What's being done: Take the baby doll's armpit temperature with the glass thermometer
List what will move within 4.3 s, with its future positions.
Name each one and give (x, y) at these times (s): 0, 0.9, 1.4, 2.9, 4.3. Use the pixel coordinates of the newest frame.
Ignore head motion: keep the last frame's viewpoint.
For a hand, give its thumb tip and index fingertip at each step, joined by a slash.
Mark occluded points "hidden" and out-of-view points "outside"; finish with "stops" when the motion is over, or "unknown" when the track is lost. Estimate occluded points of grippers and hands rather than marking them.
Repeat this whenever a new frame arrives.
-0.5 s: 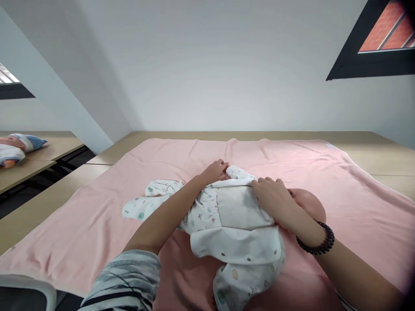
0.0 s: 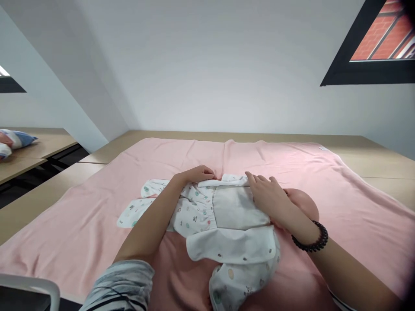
white patterned baby shirt: (238, 231) (238, 231) (237, 232) (227, 227) (231, 225)
left hand: (214, 179)/(212, 184) (208, 191)/(216, 182) (213, 179)/(217, 182) (204, 196)/(217, 182) (213, 184)/(216, 183)
right hand: (261, 191)/(247, 178) (247, 183)/(249, 190) (252, 188)/(248, 191) (247, 217)/(233, 215) (288, 161)/(272, 143)

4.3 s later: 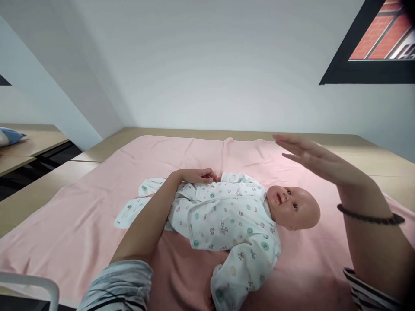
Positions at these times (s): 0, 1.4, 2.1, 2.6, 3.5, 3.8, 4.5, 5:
right hand: (291, 159)/(274, 140) (236, 194)/(234, 193) (262, 186)/(250, 187) (240, 200)/(230, 196) (271, 180)/(254, 183) (265, 175)/(251, 181) (248, 185)/(232, 181) (261, 181)/(244, 185)

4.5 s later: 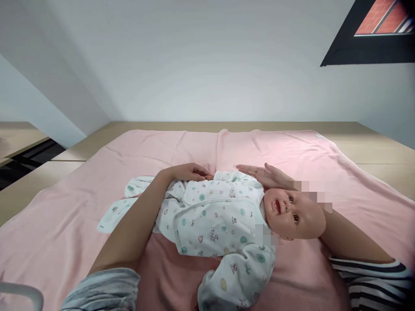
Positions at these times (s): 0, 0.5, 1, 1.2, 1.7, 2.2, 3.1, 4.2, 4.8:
right hand: (242, 181)/(226, 177) (257, 177)/(239, 181) (264, 172)/(245, 180) (264, 173)/(247, 185) (265, 165)/(249, 176) (268, 177)/(249, 187) (265, 175)/(250, 183) (261, 179)/(246, 188) (257, 174)/(244, 178)

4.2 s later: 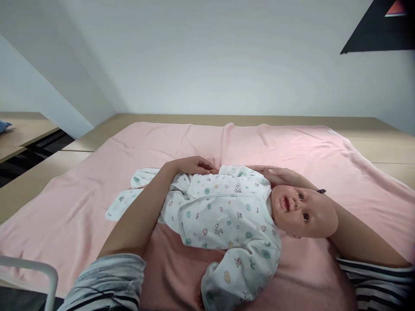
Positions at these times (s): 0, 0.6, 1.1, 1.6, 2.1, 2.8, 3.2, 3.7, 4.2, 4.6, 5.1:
right hand: (269, 174)/(252, 183) (265, 169)/(251, 172) (268, 176)/(250, 175) (273, 183)/(258, 187) (274, 182)/(254, 175) (270, 170)/(250, 165) (268, 176)/(249, 176) (271, 174)/(253, 173) (269, 170)/(250, 169) (270, 163)/(251, 165) (266, 170)/(252, 175)

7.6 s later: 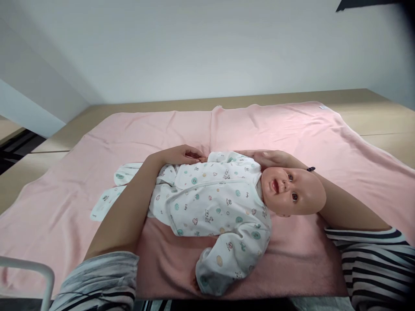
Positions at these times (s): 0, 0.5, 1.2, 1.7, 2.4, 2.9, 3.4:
white patterned baby shirt: (221, 204) (221, 204) (221, 204) (221, 204) (221, 204) (221, 216) (226, 225)
left hand: (201, 162)/(206, 160) (201, 163)/(206, 160) (201, 163)/(206, 160) (201, 163)/(206, 160) (203, 162)/(209, 159) (192, 201)/(191, 201) unknown
right hand: (268, 147)/(243, 155) (257, 146)/(237, 148) (257, 137)/(232, 153) (253, 137)/(225, 157) (254, 225)/(232, 195) (276, 265)/(250, 229) (283, 284)/(251, 244)

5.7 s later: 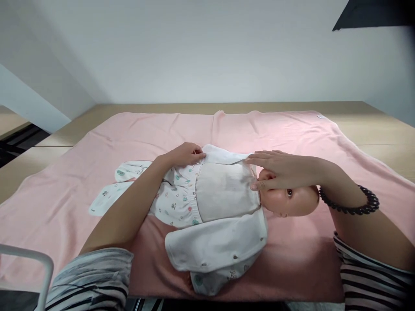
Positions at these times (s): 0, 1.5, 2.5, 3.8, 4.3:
glass thermometer with blue cap: hidden (240, 159) (248, 133) (240, 151) (237, 149)
left hand: (206, 155)/(199, 160) (212, 153)/(209, 153) (210, 142)/(224, 132) (219, 141)/(193, 175) (240, 147)/(214, 166)
right hand: (251, 186)/(242, 167) (252, 152)/(253, 156) (280, 142)/(284, 135) (276, 133)/(272, 157) (249, 128)/(280, 152)

